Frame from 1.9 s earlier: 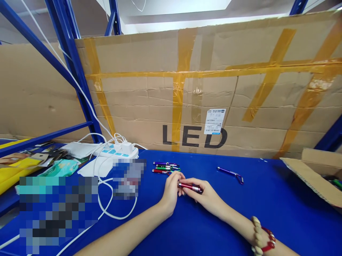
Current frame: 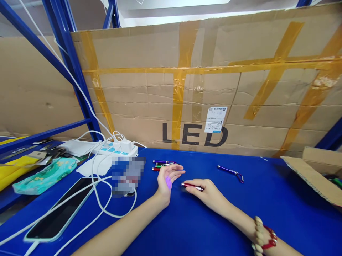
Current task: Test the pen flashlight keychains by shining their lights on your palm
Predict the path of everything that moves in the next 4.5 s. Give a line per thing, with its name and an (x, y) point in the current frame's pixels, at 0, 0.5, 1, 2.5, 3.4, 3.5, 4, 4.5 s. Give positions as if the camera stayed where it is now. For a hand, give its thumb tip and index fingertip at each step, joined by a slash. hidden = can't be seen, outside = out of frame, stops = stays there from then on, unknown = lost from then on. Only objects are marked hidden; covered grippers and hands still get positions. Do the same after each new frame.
left hand: (170, 166)/(181, 167) (177, 169)/(189, 171) (177, 169)/(188, 173) (177, 171)/(182, 175) (175, 170)/(180, 175) stops
right hand: (185, 187)/(180, 184) (185, 186)/(180, 184) (186, 185)/(180, 182) (188, 180)/(191, 194) (186, 184)/(184, 187) (186, 184)/(185, 189) (186, 184)/(183, 188) (187, 184)/(182, 184)

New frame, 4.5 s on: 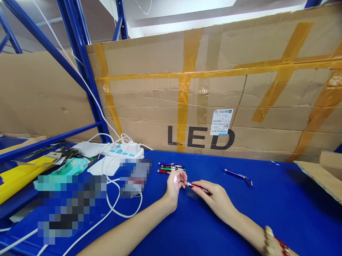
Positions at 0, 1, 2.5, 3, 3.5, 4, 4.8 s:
red pen flashlight keychain: (199, 188) (199, 190) (198, 189) (200, 194) (199, 192) (203, 196) (197, 192)
left hand: (180, 172)/(185, 177) (186, 175)/(191, 181) (183, 173)/(188, 179) (184, 173)/(188, 179) (185, 174)/(190, 180) stops
right hand: (193, 187)/(188, 187) (190, 190)/(187, 189) (191, 189)/(185, 184) (189, 194)/(188, 193) (193, 188)/(187, 190) (189, 196)/(189, 197) (190, 192)/(187, 192)

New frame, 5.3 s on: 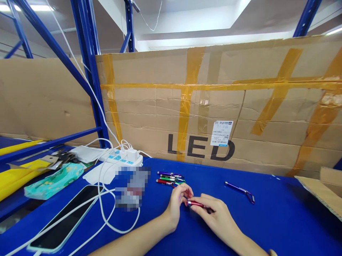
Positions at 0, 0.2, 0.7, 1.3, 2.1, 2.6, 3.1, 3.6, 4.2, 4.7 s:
red pen flashlight keychain: (198, 205) (198, 207) (196, 206) (194, 202) (194, 197) (200, 200) stops
left hand: (187, 187)/(191, 195) (187, 188)/(190, 196) (186, 188)/(190, 196) (186, 187)/(189, 193) (188, 189)/(188, 190) (178, 179)/(184, 182) (178, 178)/(187, 182) (184, 182)/(191, 187) stops
right hand: (190, 204)/(186, 203) (189, 205)/(185, 204) (188, 206)/(184, 204) (192, 205)/(183, 195) (195, 197)/(185, 191) (194, 197)/(187, 196) (193, 198)/(190, 200) (194, 199)/(189, 196) (193, 200)/(188, 196) (194, 198)/(187, 195)

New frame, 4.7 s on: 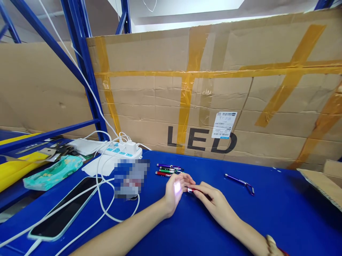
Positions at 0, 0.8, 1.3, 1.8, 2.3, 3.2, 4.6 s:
left hand: (183, 175)/(191, 180) (183, 176)/(190, 181) (181, 175)/(189, 180) (178, 173)/(187, 178) (179, 173)/(188, 178) (177, 172)/(185, 176) (179, 173)/(188, 178)
right hand: (194, 190)/(187, 187) (191, 196)/(185, 192) (193, 193)/(184, 190) (190, 196)/(185, 195) (191, 194)/(187, 196) (193, 191)/(185, 186) (196, 192)/(189, 187)

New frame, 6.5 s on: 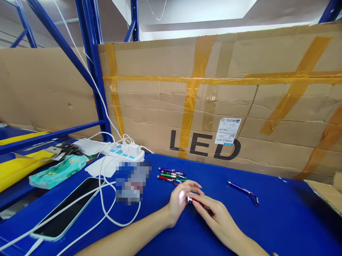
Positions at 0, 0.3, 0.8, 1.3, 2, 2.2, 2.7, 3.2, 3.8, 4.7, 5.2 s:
left hand: (190, 184)/(199, 186) (188, 182)/(202, 186) (189, 181)/(207, 192) (189, 182)/(205, 192) (183, 178)/(198, 186) stops
right hand: (194, 203)/(185, 195) (196, 201)/(187, 188) (191, 207)/(186, 201) (193, 205)/(185, 197) (193, 202)/(185, 196) (194, 201)/(185, 198) (190, 207)/(187, 207) (193, 203)/(184, 198) stops

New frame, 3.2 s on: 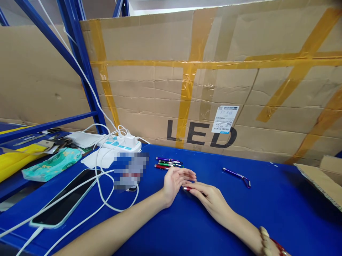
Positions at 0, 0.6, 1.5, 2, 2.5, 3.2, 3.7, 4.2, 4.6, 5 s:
red pen flashlight keychain: (193, 190) (192, 191) (192, 189) (193, 190) (193, 190) (192, 192) (192, 192) (218, 174) (224, 172) (226, 173)
left hand: (179, 167)/(195, 175) (180, 167)/(194, 175) (180, 167)/(194, 175) (180, 168)/(193, 174) (180, 167)/(193, 175) (179, 167)/(193, 175) (180, 168)/(192, 174) (177, 170)/(181, 175) (189, 190)/(190, 177) (186, 188)/(179, 166)
right hand: (189, 189)/(180, 185) (189, 190)/(180, 187) (189, 188)/(180, 184) (188, 191)/(180, 185) (188, 191)/(180, 185) (189, 191)/(179, 186) (191, 187)/(185, 195) (216, 174)/(215, 173) (233, 175)/(222, 170) (218, 171)/(211, 165)

